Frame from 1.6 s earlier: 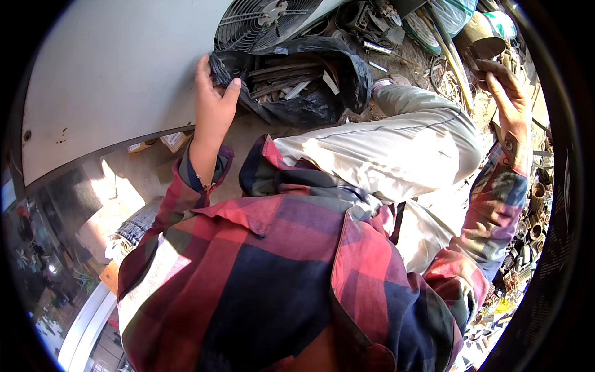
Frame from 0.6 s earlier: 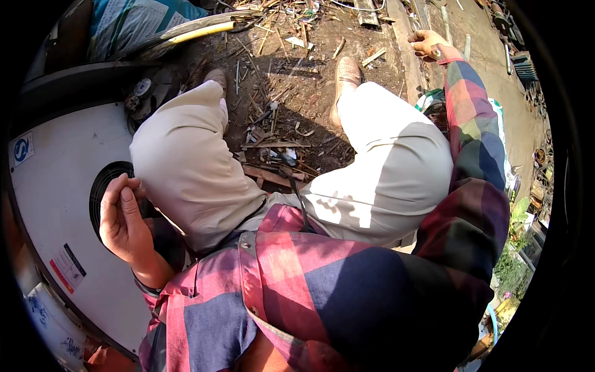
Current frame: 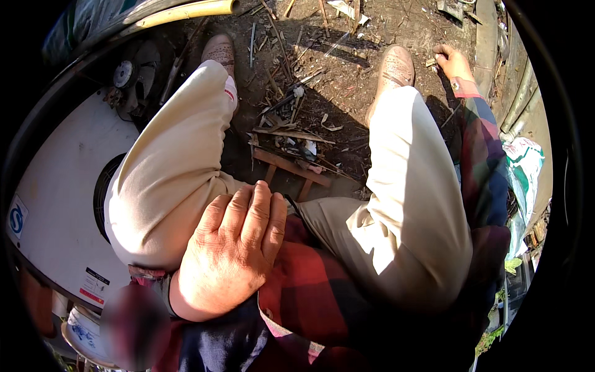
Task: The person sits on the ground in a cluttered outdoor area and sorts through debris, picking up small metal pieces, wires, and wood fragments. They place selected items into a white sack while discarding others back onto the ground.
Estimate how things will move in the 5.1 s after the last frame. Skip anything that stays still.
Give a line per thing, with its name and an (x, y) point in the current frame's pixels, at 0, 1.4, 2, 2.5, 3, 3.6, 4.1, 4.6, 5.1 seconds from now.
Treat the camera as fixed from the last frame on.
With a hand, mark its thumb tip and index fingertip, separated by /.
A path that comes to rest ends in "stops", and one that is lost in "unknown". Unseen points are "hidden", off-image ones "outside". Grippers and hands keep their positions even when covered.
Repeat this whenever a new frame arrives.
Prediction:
short reddish-brown stick: hidden hidden outside outside outside (358, 30) (343, 9) stops
left hand: (267, 240)/(271, 198) (234, 219)/(238, 169) (220, 205)/(224, 155) (217, 200)/(220, 154) (215, 187)/(223, 128) (217, 197)/(224, 146) (207, 168)/(214, 117) (198, 174)/(202, 123) (223, 216)/(228, 173)
right hand: (433, 53)/(431, 46) (349, 71)/(342, 68) (344, 18)/(351, 15) outside outside (367, 33)/(367, 33) outside outside (424, 61)/(422, 55)

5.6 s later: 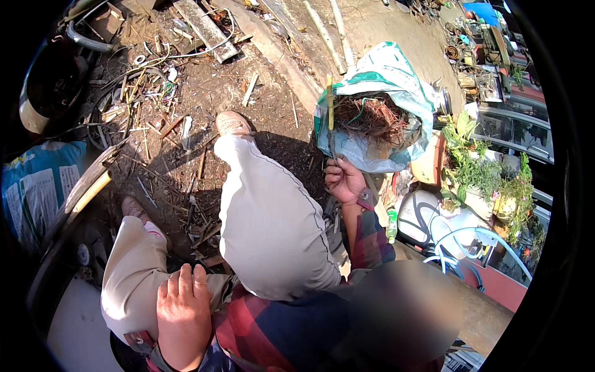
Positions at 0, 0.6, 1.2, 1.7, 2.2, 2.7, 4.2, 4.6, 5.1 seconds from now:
short yellow-sleeved wire piece: (330, 110) (359, 109) stops
left hand: (204, 296)/(197, 267) (207, 290)/(200, 268) (204, 289)/(198, 271) (190, 284)/(188, 276) (197, 277)/(190, 268) (195, 274)/(192, 265) (194, 283)/(184, 249) (179, 281)/(165, 249) (171, 277)/(159, 243)
right hand: (341, 160)/(338, 156) (374, 143)/(373, 139) (305, 168)/(308, 156) (337, 156)/(333, 151) (308, 154)/(310, 142) (348, 126)/(352, 120) (276, 132)/(279, 125) (287, 124)/(288, 123) (298, 146)/(303, 147)

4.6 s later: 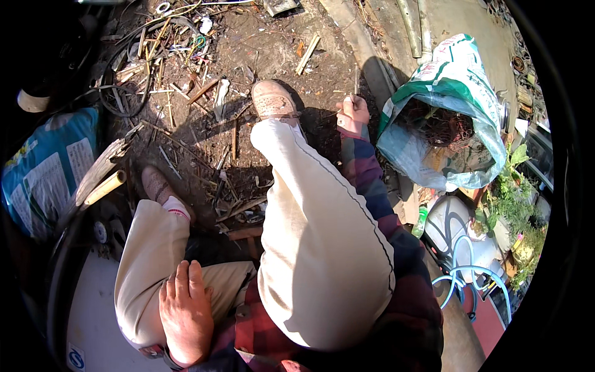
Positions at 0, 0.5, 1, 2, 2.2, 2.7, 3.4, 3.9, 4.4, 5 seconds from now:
left hand: (207, 293)/(192, 264) (198, 289)/(185, 257) (203, 289)/(190, 257) (215, 292)/(206, 263) (212, 291)/(204, 264) (189, 319)/(182, 302) (163, 285)/(146, 254) (158, 274)/(138, 236) (154, 280)/(135, 244) (145, 275)/(132, 246)
right hand: (344, 101)/(345, 99) (350, 125)/(354, 127) (336, 138)/(347, 134) (444, 165)/(446, 163) (444, 174)/(448, 172) (516, 51)/(506, 36) (358, 26)/(363, 22) (242, 18)/(259, 5) (239, 36)/(238, 25) (231, 34)/(228, 30)

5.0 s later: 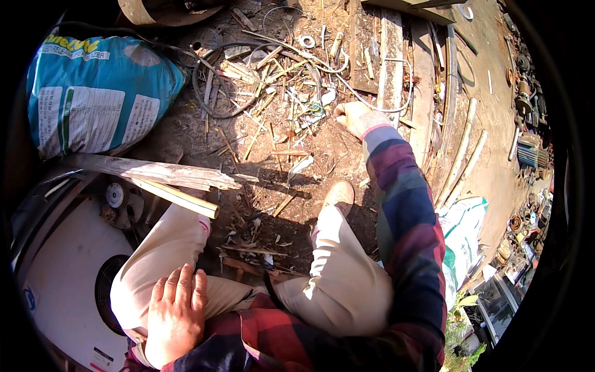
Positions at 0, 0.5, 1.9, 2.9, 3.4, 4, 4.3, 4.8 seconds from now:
long white cable: (372, 107) (365, 107) outside (255, 369) (262, 363) outside outside (24, 250)
left hand: (201, 302)/(197, 274) (194, 303)/(189, 272) (198, 353)/(176, 350) (174, 369)/(176, 370) (204, 367)/outside outside outside unknown
right hand: (338, 121)/(337, 113) (367, 121)/(372, 105) outside outside outside outside outside outside

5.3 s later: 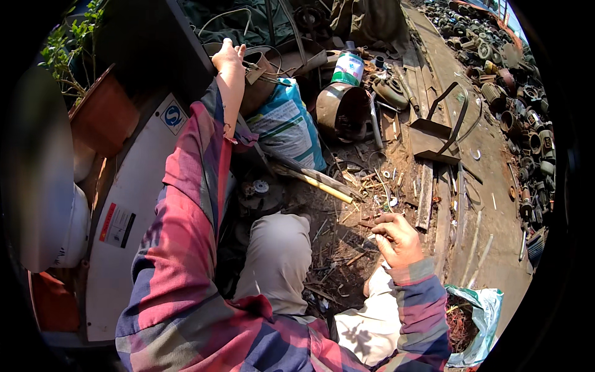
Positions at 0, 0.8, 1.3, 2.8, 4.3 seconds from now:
long white cable: (258, 58) (244, 94) stops
thick black coiled cable: (349, 172) (349, 172) (344, 179) (451, 228) (468, 177)
left hand: (228, 39)/(230, 45) (325, 248)/(336, 235) (328, 219)/(331, 209) (367, 174)/(353, 142) (371, 128)/(368, 120)
right hand: (380, 236)/(377, 229) (392, 198)/(391, 199) (379, 201)/(384, 203) (496, 242)/(497, 235) (470, 207)/(471, 208)

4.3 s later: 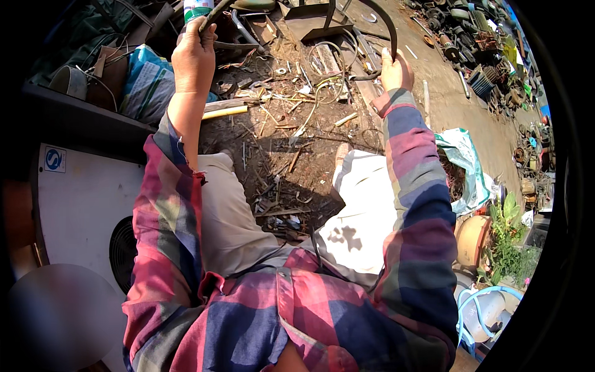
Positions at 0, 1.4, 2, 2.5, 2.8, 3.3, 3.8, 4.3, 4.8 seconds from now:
thick black coiled cable: (353, 14) (254, 31) (300, 33) (268, 55) (236, 36) (109, 31) (68, 82) (72, 80) (91, 70)
thin dark wire loop: hidden (305, 110) (300, 110) (312, 111) (299, 106) (298, 103) (296, 92) (299, 95) (306, 94)
left hand: (213, 28)/(207, 23) (207, 36)/(217, 42) (314, 92)/(299, 70) (274, 50)/(277, 53) (252, 43)/(257, 45) outside (77, 97)/(75, 92) (73, 101)/(67, 96) (84, 106)/(81, 106)
right hand: (382, 51)/(385, 52) (302, 68)/(305, 57) (297, 48)/(303, 44) (307, 53)/(309, 50) (309, 88)/(311, 85) (327, 105)/(327, 97) (337, 115)/(332, 103) (337, 122)/(329, 109) (334, 118)/(328, 105)

